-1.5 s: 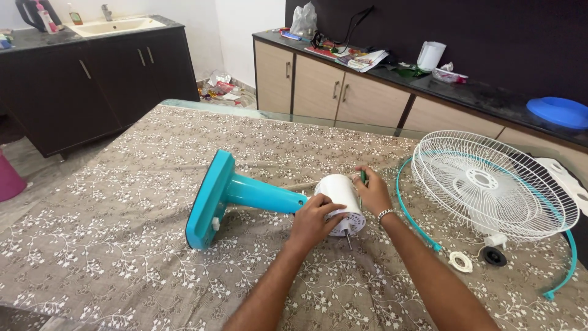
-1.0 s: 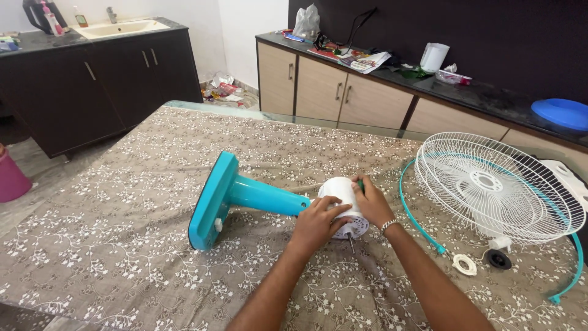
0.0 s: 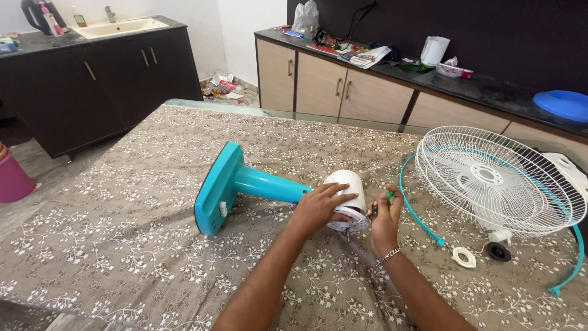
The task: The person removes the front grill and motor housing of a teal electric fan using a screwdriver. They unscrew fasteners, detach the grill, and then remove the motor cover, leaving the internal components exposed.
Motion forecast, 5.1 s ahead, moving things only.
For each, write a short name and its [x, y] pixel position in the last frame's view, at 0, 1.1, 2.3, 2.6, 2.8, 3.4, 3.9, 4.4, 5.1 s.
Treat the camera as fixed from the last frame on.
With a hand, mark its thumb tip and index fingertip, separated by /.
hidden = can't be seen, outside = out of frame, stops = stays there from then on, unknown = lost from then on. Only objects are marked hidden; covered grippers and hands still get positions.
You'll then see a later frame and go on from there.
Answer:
green-handled screwdriver: [386, 199] [383, 196] [369, 185] [366, 184] [367, 185] [385, 198] hidden hidden hidden
round white perforated motor cover: [350, 220] [350, 221] [346, 201] [344, 202] [344, 202] [354, 209] [362, 219] [364, 227] [360, 225]
left hand: [354, 223]/[360, 192] [348, 229]/[345, 215] [345, 205]/[337, 195] [342, 205]/[335, 195] [344, 207]/[338, 196] [353, 194]/[355, 191] [360, 201]/[362, 199] [365, 212]/[364, 209] [364, 216]/[366, 213]
right hand: [383, 194]/[385, 185] [378, 192]/[377, 198] [349, 184]/[368, 195] [348, 184]/[363, 192] [350, 186]/[364, 191] [376, 199]/[373, 199] [379, 230]/[382, 215] [392, 218]/[379, 213] [361, 232]/[362, 218]

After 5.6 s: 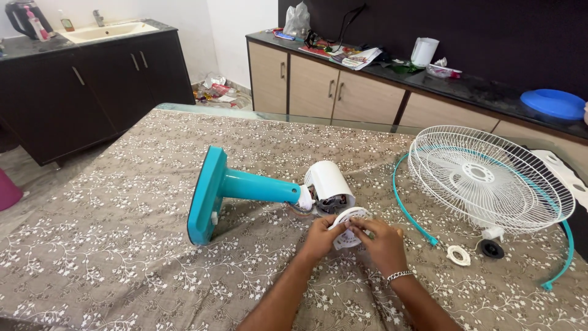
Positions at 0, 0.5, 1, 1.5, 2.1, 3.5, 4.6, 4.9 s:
round white perforated motor cover: [349, 227] [346, 213] [338, 212] [336, 213] [340, 214] [443, 219] [455, 229] [455, 229]
left hand: [354, 217]/[359, 213] [343, 207]/[344, 201] [329, 206]/[331, 201] [328, 202]/[329, 198] [331, 203]/[332, 199] [353, 247]/[358, 232] [346, 234]/[349, 226] [345, 236]/[348, 227]
right hand: [353, 231]/[354, 223] [346, 257]/[348, 243] [332, 306]/[327, 271] [363, 265]/[354, 259] [372, 261]/[368, 263] [462, 226]/[461, 238] [403, 240]/[417, 245] [402, 238]/[411, 239]

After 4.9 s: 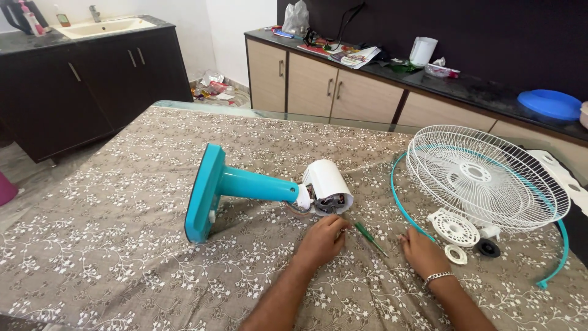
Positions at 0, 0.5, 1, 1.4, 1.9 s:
green-handled screwdriver: [368, 237] [368, 237] [367, 237] [373, 232] [389, 247]
left hand: [345, 234]/[349, 225] [341, 237]/[348, 226] [297, 197]/[279, 198] [290, 185]/[286, 187] [305, 178]/[307, 184]
right hand: [402, 236]/[411, 238] [397, 228]/[406, 228] [374, 240]/[383, 242] [376, 243]/[378, 237] [388, 258]/[392, 246]

